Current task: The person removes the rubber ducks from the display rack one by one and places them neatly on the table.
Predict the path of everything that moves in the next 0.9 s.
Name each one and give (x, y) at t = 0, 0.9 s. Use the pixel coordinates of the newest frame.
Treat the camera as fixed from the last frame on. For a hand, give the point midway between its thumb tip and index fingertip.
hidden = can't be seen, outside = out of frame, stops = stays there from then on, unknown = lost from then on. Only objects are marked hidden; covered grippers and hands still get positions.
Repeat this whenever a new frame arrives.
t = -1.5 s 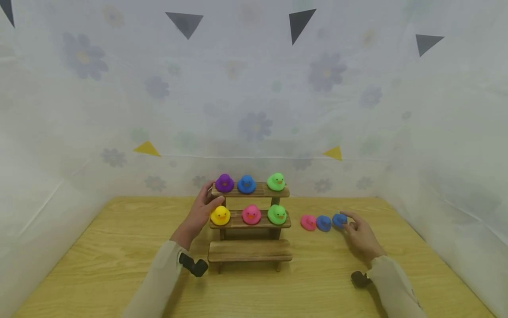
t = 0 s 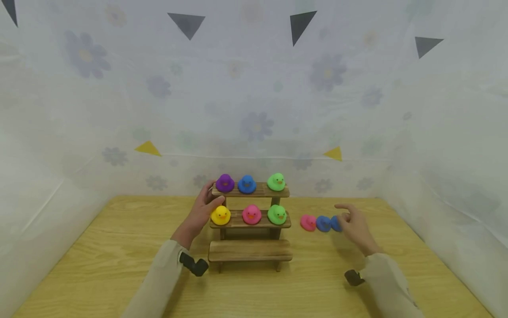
right hand: (338, 211) (289, 215)

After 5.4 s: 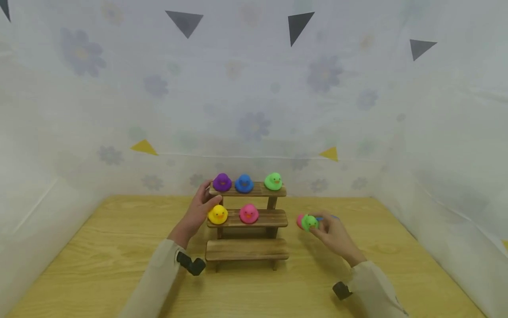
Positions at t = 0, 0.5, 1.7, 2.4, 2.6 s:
green rubber duck: (310, 223) (308, 230) (309, 236) stops
right hand: (311, 224) (310, 229) (315, 236) (317, 226) (311, 222)

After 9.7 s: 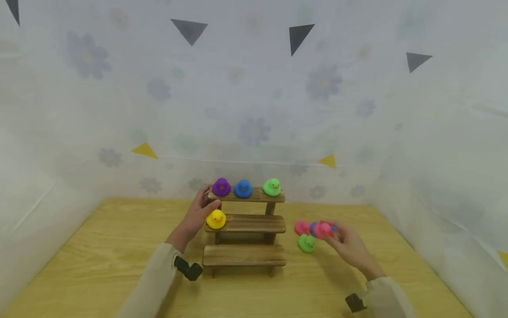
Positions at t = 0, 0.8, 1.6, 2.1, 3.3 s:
pink rubber duck: (323, 231) (326, 241) (324, 244) stops
right hand: (323, 230) (327, 240) (323, 243) (326, 241) (309, 227)

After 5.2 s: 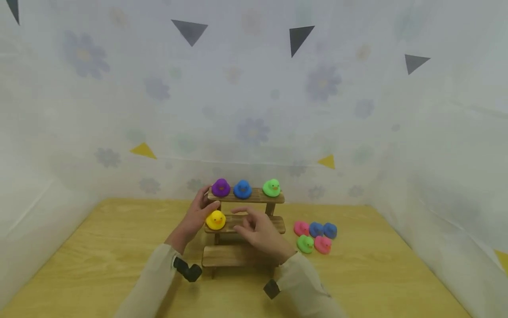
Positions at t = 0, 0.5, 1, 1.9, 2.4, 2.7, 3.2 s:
yellow rubber duck: (216, 221) (216, 221) (216, 219) (218, 220) (224, 218) (228, 218) (236, 219)
right hand: (234, 220) (220, 219) (217, 218) (219, 218) (226, 216) (230, 217) (239, 217)

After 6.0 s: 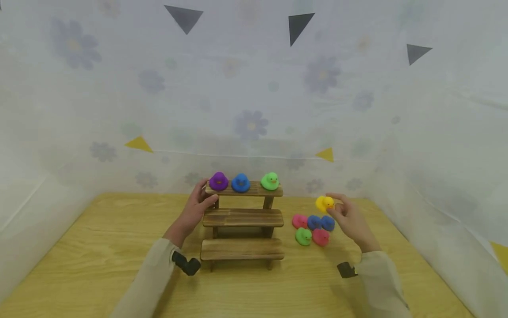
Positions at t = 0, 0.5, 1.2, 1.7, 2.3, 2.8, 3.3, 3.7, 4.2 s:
yellow rubber duck: (325, 204) (337, 213) (337, 234) stops
right hand: (328, 202) (341, 212) (340, 232) (341, 235) (342, 235) (336, 230) (321, 225) (308, 213) (286, 194)

